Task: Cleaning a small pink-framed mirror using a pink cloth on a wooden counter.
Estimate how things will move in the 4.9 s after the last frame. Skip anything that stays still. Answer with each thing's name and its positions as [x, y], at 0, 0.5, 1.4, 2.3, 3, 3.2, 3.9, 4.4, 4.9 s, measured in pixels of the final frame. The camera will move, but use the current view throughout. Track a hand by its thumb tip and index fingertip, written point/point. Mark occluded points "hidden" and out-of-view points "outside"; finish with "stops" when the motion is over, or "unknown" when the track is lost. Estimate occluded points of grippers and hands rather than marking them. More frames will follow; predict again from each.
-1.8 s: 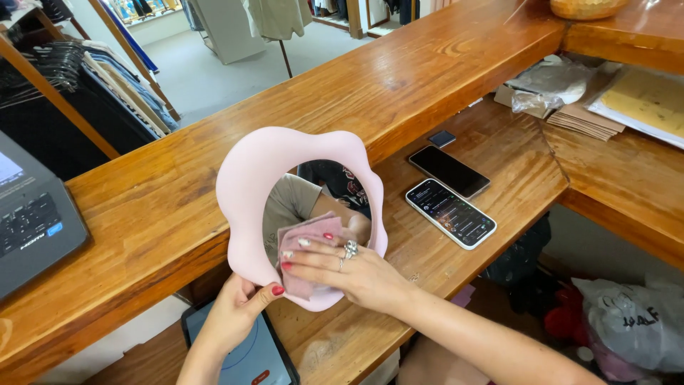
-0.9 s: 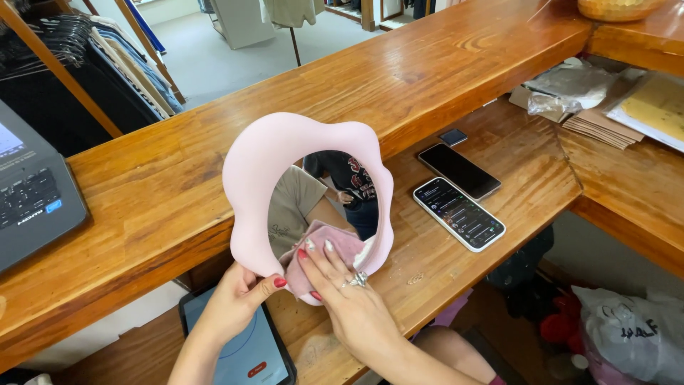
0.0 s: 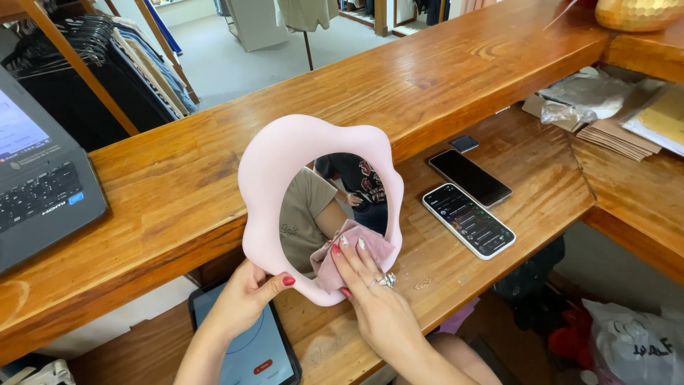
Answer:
pink cloth: [353, 256] [346, 264] [351, 206] [346, 224] [315, 235] [337, 266] [338, 190] [324, 259] [325, 192]
left hand: [292, 275]/[294, 262] [282, 271]/[282, 252] [283, 270]/[284, 261] [295, 271]/[289, 250] [285, 270]/[289, 244] [286, 268]/[285, 243] [284, 269]/[285, 251] [284, 270]/[284, 244] [285, 269]/[285, 250]
right hand: [352, 290]/[336, 250] [354, 296]/[328, 260] [351, 232]/[332, 209] [364, 240]/[330, 232] [338, 253]/[294, 250] [371, 278]/[321, 283] [336, 218]/[318, 189] [359, 267]/[306, 275] [329, 205]/[298, 195]

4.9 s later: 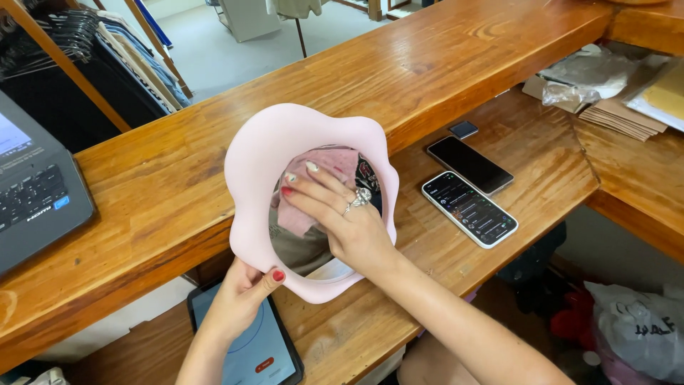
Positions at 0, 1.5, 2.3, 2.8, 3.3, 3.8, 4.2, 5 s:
pink cloth: [318, 188] [364, 229] [309, 198] [323, 270] [329, 269] [322, 257] [321, 213] [371, 239]
left hand: [281, 268]/[281, 248] [281, 268]/[278, 245] [281, 267]/[282, 242] [278, 266]/[288, 261] [278, 266]/[283, 254] [277, 267]/[286, 256] [275, 267]/[282, 258] [278, 267]/[283, 252]
right hand: [323, 202]/[290, 193] [351, 264]/[359, 213] [294, 243]/[283, 200] [330, 302]/[301, 279] [334, 297]/[307, 281] [329, 285]/[302, 266] [324, 216]/[296, 201] [394, 257]/[353, 233]

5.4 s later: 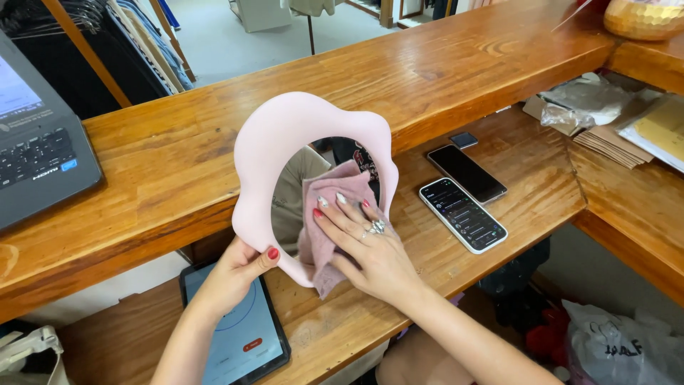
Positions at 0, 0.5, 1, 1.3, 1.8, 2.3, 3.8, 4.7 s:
pink cloth: [340, 225] [309, 219] [346, 224] [313, 193] [335, 270] [376, 243] [331, 183] [312, 194]
left hand: [275, 251]/[276, 221] [277, 253]/[286, 238] [277, 252]/[287, 241] [280, 253]/[293, 230] [280, 256]/[284, 258] stops
right hand: [329, 254]/[317, 217] [300, 267]/[287, 221] [335, 258]/[351, 202] [288, 230]/[294, 176] [356, 289]/[322, 279] [391, 266]/[367, 237] [311, 211]/[313, 164] [293, 224]/[282, 186]

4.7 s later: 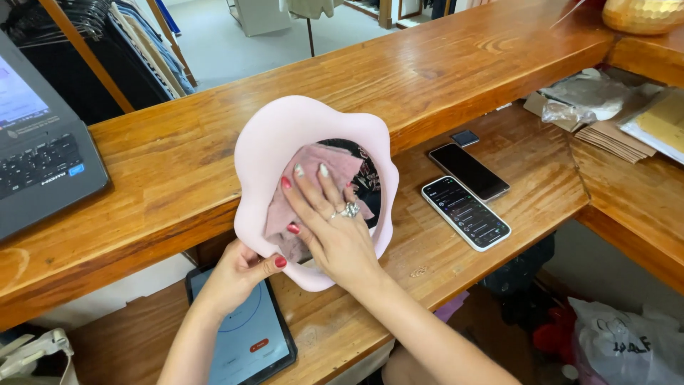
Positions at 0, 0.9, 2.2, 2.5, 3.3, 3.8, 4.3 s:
pink cloth: [316, 195] [307, 227] [337, 200] [362, 228] [358, 224] [322, 193] [348, 221]
left hand: [287, 257]/[285, 256] [284, 260]/[290, 246] [287, 264]/[291, 256] [286, 262]/[288, 255] [288, 262]/[293, 258] [288, 260]/[294, 232] [287, 262]/[290, 262]
right hand: [298, 224]/[287, 187] [303, 244]/[280, 216] [308, 223]/[326, 165] [342, 252]/[362, 200] [329, 246]/[361, 193] [284, 222]/[318, 160] [323, 243]/[352, 188]

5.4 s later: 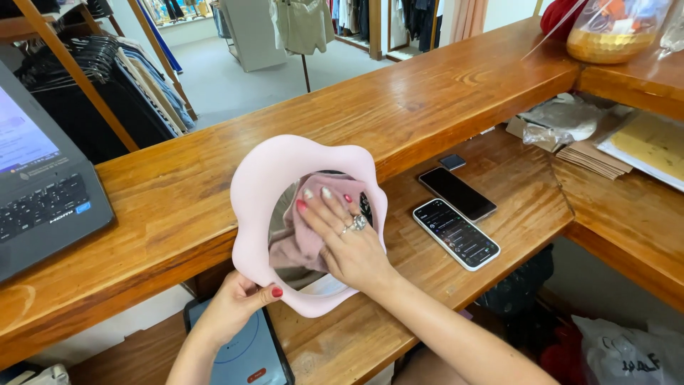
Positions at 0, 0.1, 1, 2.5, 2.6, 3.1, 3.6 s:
pink cloth: [324, 219] [332, 212] [305, 252] [336, 207] [333, 214] [341, 206] [338, 206]
left hand: [282, 287]/[285, 286] [282, 286]/[286, 287] [281, 284]/[291, 262] [282, 285]/[283, 288] stops
right hand: [329, 237]/[304, 207] [343, 230]/[316, 200] [316, 270]/[285, 265] [340, 221]/[321, 198] [340, 227]/[314, 209] [338, 222]/[324, 199] [334, 224]/[320, 200]

